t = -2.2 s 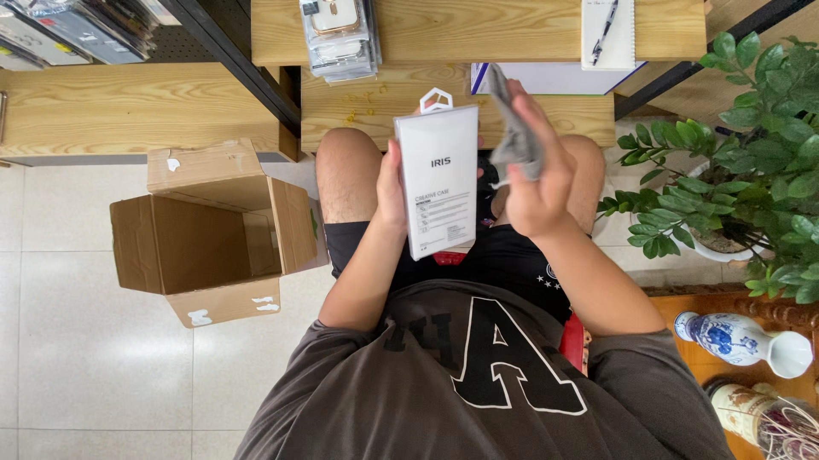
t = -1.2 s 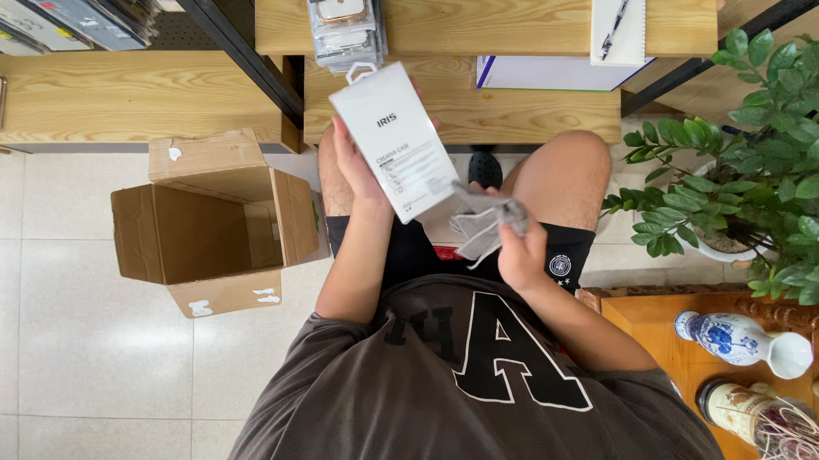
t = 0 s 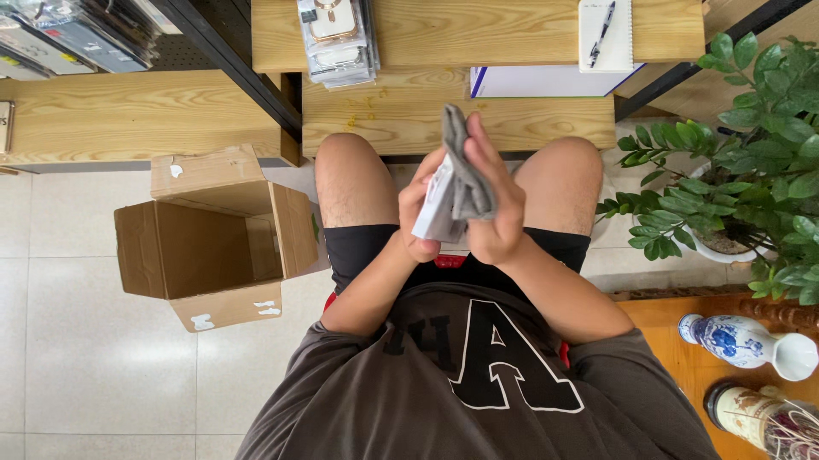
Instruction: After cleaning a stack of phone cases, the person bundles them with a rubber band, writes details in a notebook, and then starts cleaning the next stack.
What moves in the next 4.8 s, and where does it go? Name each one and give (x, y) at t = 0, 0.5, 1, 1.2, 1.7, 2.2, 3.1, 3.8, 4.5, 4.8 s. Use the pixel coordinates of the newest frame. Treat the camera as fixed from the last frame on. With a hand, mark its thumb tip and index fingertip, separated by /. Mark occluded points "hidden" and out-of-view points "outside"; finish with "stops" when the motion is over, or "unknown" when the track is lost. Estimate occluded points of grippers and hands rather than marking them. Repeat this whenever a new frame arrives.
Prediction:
packaged phone case with black trim: (435, 198) (406, 162) (431, 154) (424, 164) (424, 153) (440, 164) (434, 167) (447, 171) (421, 169) (439, 205)
gray cleaning cloth: (466, 172) (456, 192) (427, 174) (430, 212) (476, 216) (484, 176) (462, 186) (509, 127) (551, 124) (514, 156)
left hand: (428, 259)/(436, 185) (373, 204)/(375, 132) (408, 166)/(417, 122) (404, 148)/(407, 109) (443, 180)/(397, 111) (477, 205)/(413, 136) (465, 168)/(390, 117) (409, 135)/(450, 132) (389, 138)/(436, 114) (423, 201)/(459, 169)
right hand: (469, 200)/(472, 149) (458, 203)/(459, 168) (430, 207)/(427, 169) (430, 235)/(424, 203) (497, 213)/(486, 211) (487, 188)/(483, 141) (472, 191)/(474, 159) (509, 127)/(517, 102) (598, 109)/(561, 90) (520, 139)/(502, 117)

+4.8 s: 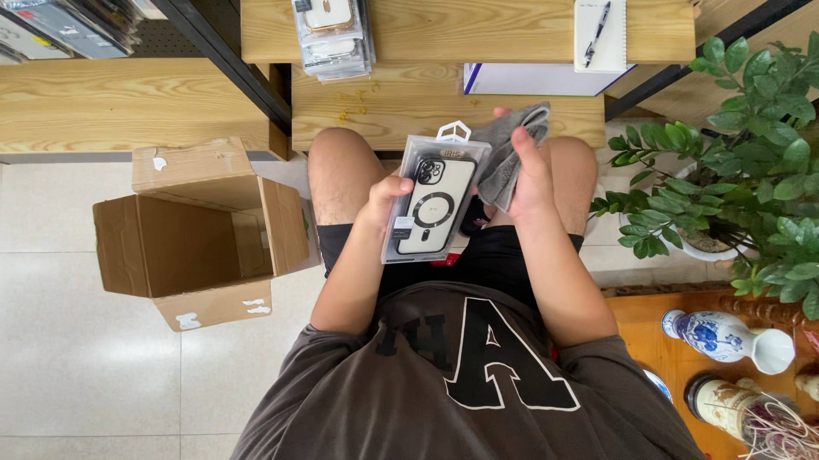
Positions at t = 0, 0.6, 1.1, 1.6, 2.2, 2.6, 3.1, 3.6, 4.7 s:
packaged phone case with black trim: (433, 202) (434, 174) (434, 187) (416, 154) (423, 139) (450, 120) (422, 163) (423, 135) (491, 21)
gray cleaning cloth: (509, 153) (488, 126) (441, 140) (426, 238) (448, 217) (447, 216) (445, 225) (448, 232) (493, 99)
left hand: (417, 198)/(453, 166) (400, 153)/(450, 144) (398, 153)/(437, 139) (363, 125)/(432, 109) (373, 139)/(438, 69) (451, 184)/(453, 89) (374, 207)/(442, 110) (369, 112)/(444, 97) (470, 133)/(458, 119)
right hand: (517, 136)/(497, 114) (497, 160)/(486, 127) (412, 216)/(385, 155) (421, 288)/(390, 261) (464, 204)/(463, 218) (460, 205)/(457, 214) (457, 208)/(451, 205) (478, 195)/(460, 190) (509, 51)/(505, 50)

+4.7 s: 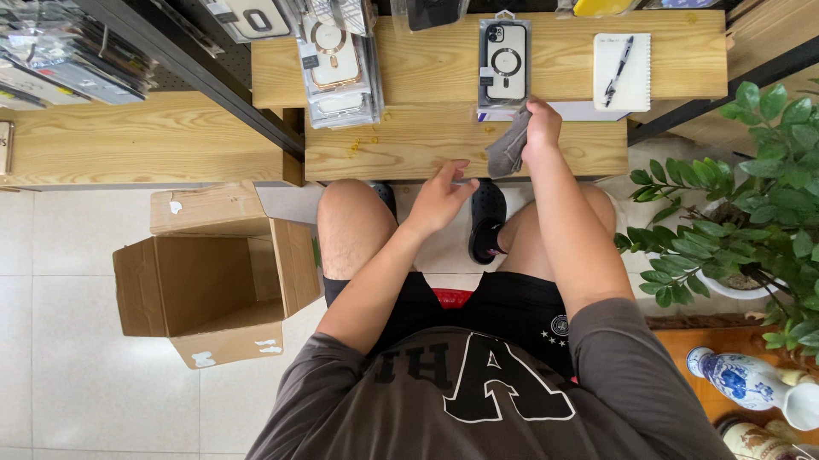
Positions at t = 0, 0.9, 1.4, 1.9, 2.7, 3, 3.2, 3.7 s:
gray cleaning cloth: (508, 144) (469, 153) (471, 145) (486, 165) (477, 163) (475, 165) (475, 167) (476, 148)
packaged phone case with gold trim: (330, 41) (330, 41) (330, 41) (328, 60) (324, 124) (318, 140) (341, 140) (418, 117)
left hand: (483, 185)/(471, 166) (446, 148)/(435, 151) (366, 104)/(338, 97) (367, 109)/(297, 76) (369, 179)/(293, 151) (363, 197)/(282, 171) (382, 203)/(301, 173) (459, 202)/(361, 164)
right hand: (525, 98)/(520, 95) (496, 135)/(498, 102) (477, 147)/(475, 132) (486, 127)/(481, 125) (469, 126)/(475, 140) (469, 128)/(475, 143) (466, 131)/(472, 146) (494, 127)/(489, 145)

